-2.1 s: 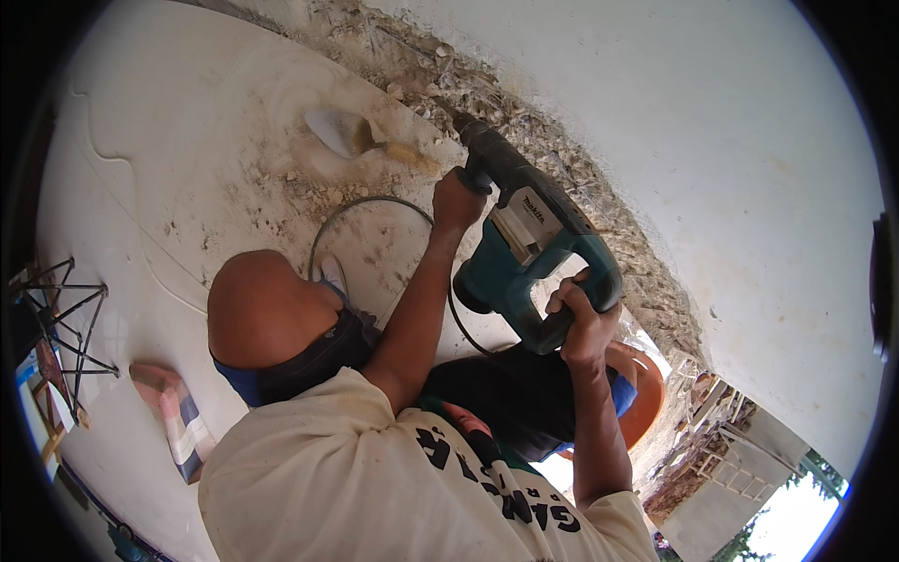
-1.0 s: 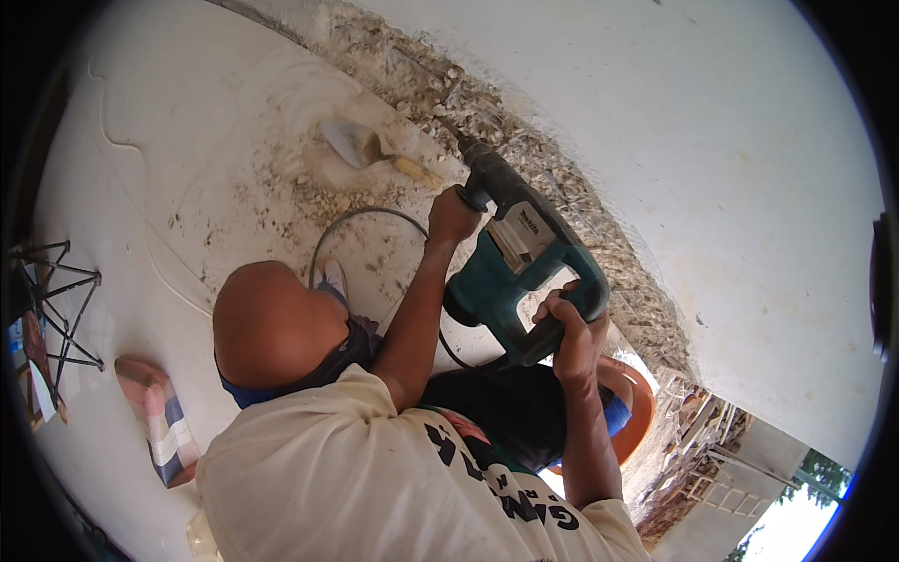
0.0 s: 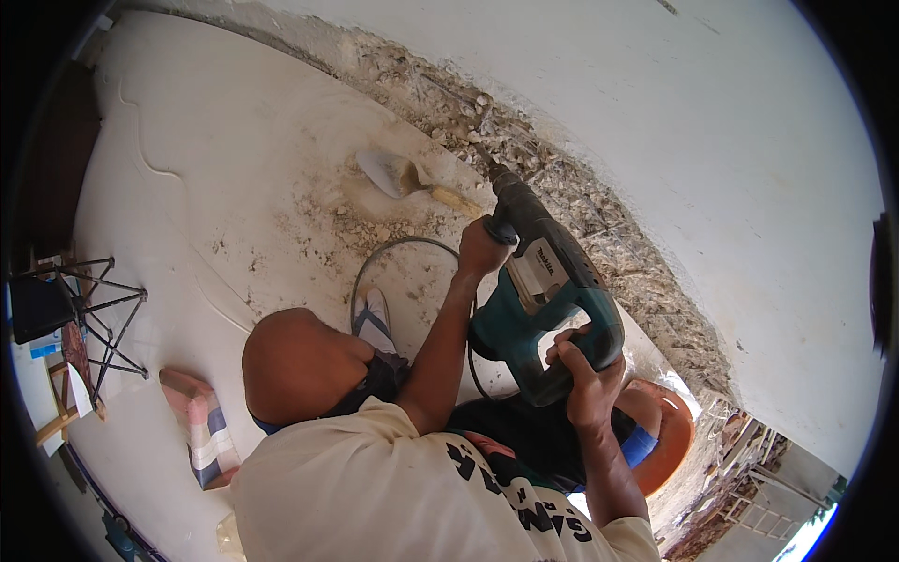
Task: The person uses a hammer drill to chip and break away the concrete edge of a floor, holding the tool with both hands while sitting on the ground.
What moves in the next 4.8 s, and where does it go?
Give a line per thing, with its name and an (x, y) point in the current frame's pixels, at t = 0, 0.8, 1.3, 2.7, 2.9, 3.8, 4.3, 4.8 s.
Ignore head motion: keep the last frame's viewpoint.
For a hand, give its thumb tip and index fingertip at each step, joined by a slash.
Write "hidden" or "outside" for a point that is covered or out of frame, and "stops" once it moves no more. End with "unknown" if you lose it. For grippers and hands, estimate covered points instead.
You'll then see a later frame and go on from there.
teal and black Makita hammer drill: (545, 277) (587, 311) (550, 277) (548, 262) (554, 271) (540, 276) (538, 282) (527, 257)
left hand: (511, 236)/(499, 230) (552, 263)/(541, 258) (519, 233)/(511, 227) (521, 218)/(516, 215) (524, 230)/(517, 224) (513, 227)/(515, 220) (517, 229)/(515, 222) (508, 212)/(504, 205)
right hand: (564, 346)/(574, 332) (616, 389)/(631, 366) (584, 356)/(595, 336) (576, 321)/(588, 313) (577, 344)/(589, 332) (551, 362)/(568, 347) (550, 366)/(569, 348) (541, 326)/(559, 315)

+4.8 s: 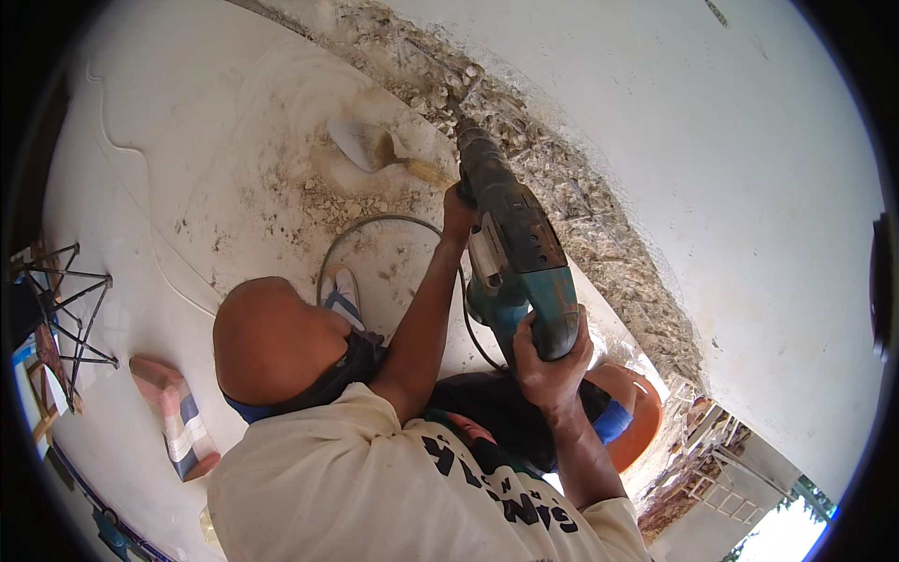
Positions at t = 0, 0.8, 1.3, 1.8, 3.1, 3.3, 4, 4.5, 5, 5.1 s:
teal and black Makita hammer drill: (508, 243) (512, 251) (508, 249) (485, 182) (513, 191) (513, 192) (523, 193) stops
left hand: (489, 190)/(484, 182) (475, 188)/(467, 180) (459, 172)/(458, 164) (462, 149)/(451, 143) (465, 158)/(449, 152) (467, 157)/(451, 150) (469, 153)/(452, 149) stops
right hand: (524, 326)/(543, 315) (543, 347)/(558, 329) (549, 361)/(564, 341) (505, 271)/(517, 259) (560, 252)/(568, 251) (564, 248)/(571, 247) (576, 246)/(579, 244) stops

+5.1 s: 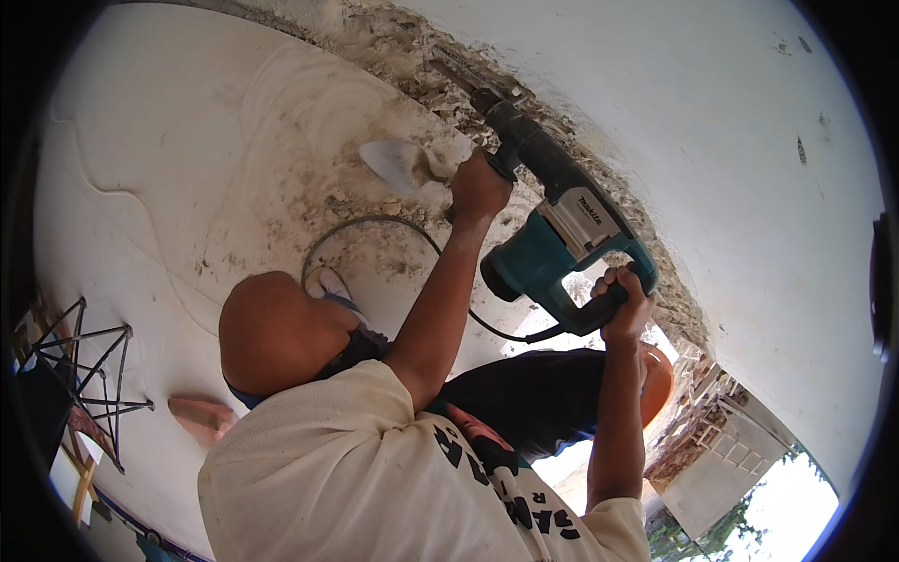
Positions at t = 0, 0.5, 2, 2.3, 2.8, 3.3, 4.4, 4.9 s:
teal and black Makita hammer drill: (570, 218) (565, 214) (580, 207) (542, 221) (549, 219) (557, 218) (566, 203) (560, 211)
left hand: (509, 169)/(492, 164) (502, 167)/(486, 164) (515, 161)/(501, 154) (482, 170)/(470, 163) (493, 171)/(480, 164) (500, 166)/(485, 162) (501, 166)/(486, 160) (488, 175)/(479, 165)
right hand: (624, 275)/(623, 271) (619, 269)/(616, 269) (633, 249)/(626, 248) (581, 284)/(578, 281) (611, 274)/(595, 279) (615, 260)/(606, 268) (624, 250)/(616, 256) (611, 264)/(603, 270)

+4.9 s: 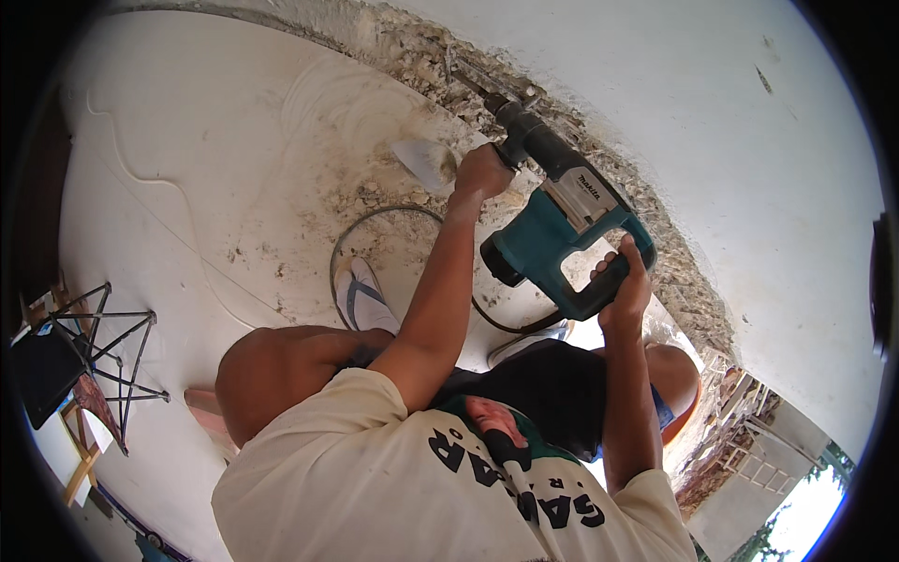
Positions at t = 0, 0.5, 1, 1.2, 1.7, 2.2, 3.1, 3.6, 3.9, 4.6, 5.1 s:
teal and black Makita hammer drill: (575, 200) (576, 210) (583, 249) (569, 247) (529, 225) (506, 198) (493, 185) (506, 167) (495, 164) (507, 160) (522, 163)
left hand: (507, 173)/(499, 166) (521, 171)/(506, 168) (541, 196)/(531, 186) (523, 192)/(516, 183) (499, 177)/(490, 172) (475, 158)/(468, 153) (464, 141)/(464, 132) (472, 138)/(465, 132) (468, 135)/(463, 131) (474, 125)/(463, 124) (480, 127)/(465, 127)
right hand: (625, 241)/(619, 249) (638, 244)/(627, 251) (637, 306)/(627, 302) (614, 302)/(608, 301) (567, 271)/(565, 274) (539, 238)/(543, 240) (513, 253)/(529, 244) (548, 208)/(549, 208) (531, 206)/(540, 205) (556, 188)/(556, 193) (569, 183)/(567, 181)

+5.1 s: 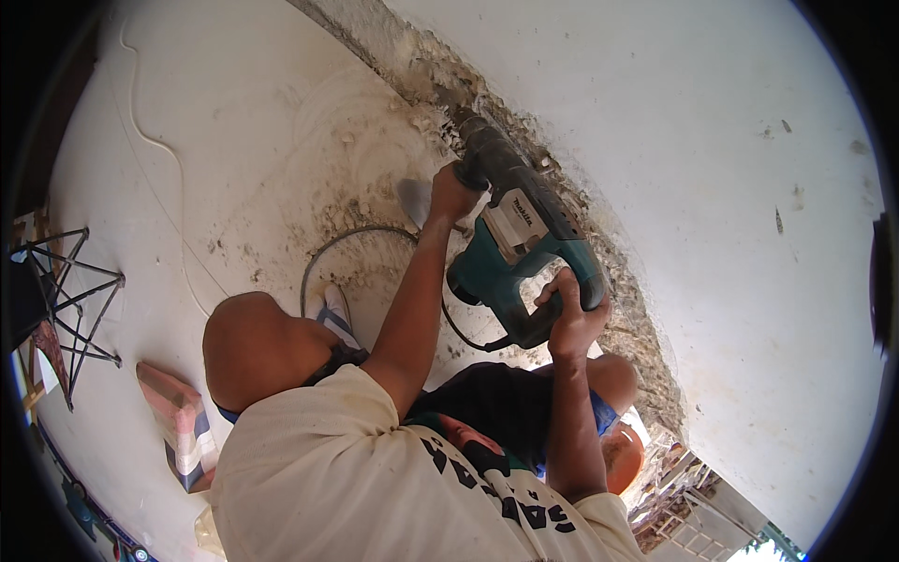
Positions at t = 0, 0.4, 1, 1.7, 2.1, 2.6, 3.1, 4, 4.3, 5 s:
teal and black Makita hammer drill: (520, 228) (518, 215) (525, 213) (486, 231) (501, 244) (483, 226) (455, 217) (433, 248) (422, 259) (412, 234)
left hand: (486, 178)/(472, 174) (481, 174)/(467, 169) (482, 171)/(467, 167) (462, 179)/(454, 175) (458, 177)/(452, 174) (453, 167)/(444, 160) (433, 162)/(425, 150) (432, 184)/(428, 166) (440, 186)/(443, 165) (431, 180)/(432, 165)
right hand: (563, 264)/(561, 261) (565, 259)/(558, 260) (568, 256)/(565, 254) (517, 296)/(524, 287) (547, 340)/(552, 320) (531, 312)/(533, 298) (469, 301)/(479, 284) (413, 363)/(436, 338) (378, 388)/(409, 355) (379, 357)/(429, 326)

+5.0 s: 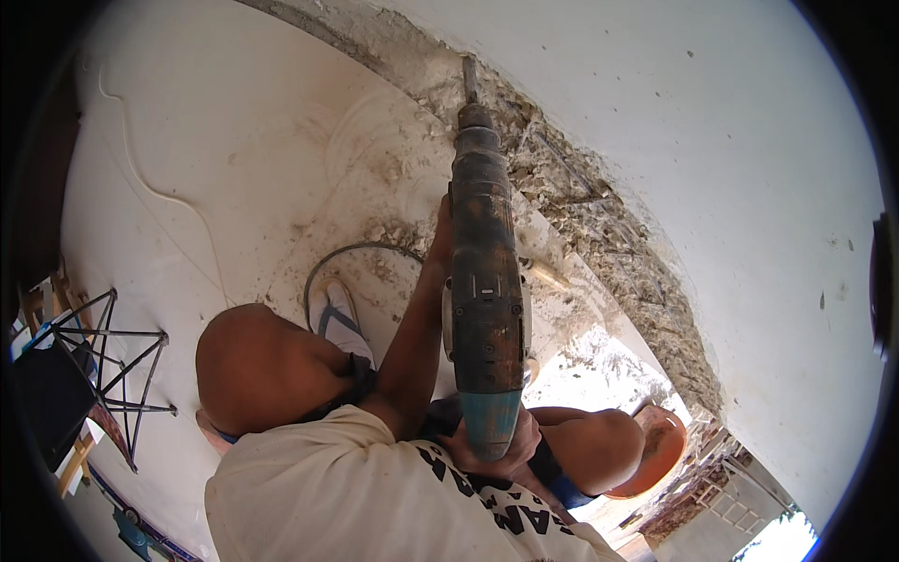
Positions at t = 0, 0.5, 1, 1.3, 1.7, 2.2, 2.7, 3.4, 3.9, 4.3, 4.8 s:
teal and black Makita hammer drill: (486, 288) (527, 278) (542, 287) (546, 281) (543, 276) (504, 301) (528, 272) (525, 265) (503, 256) (499, 256) (490, 250)
left hand: (492, 216)/(489, 197) (519, 207)/(512, 180) (510, 211)/(500, 190) (509, 207)/(498, 187) (511, 201)/(501, 182) (485, 216)/(482, 198) (494, 198)/(484, 185) (495, 199)/(488, 181) (490, 193)/(483, 173) (482, 190)/(479, 170) (476, 185)/(475, 166)
right hand: (473, 419)/(522, 395) (547, 384)/(553, 381) (571, 367)/(565, 363) (569, 364)/(566, 356) (563, 364)/(561, 357) (512, 409)/(522, 395) (550, 372)/(543, 363) (554, 358)/(544, 360) (522, 359)/(530, 352) (518, 347)/(525, 341) (506, 347)/(517, 342)

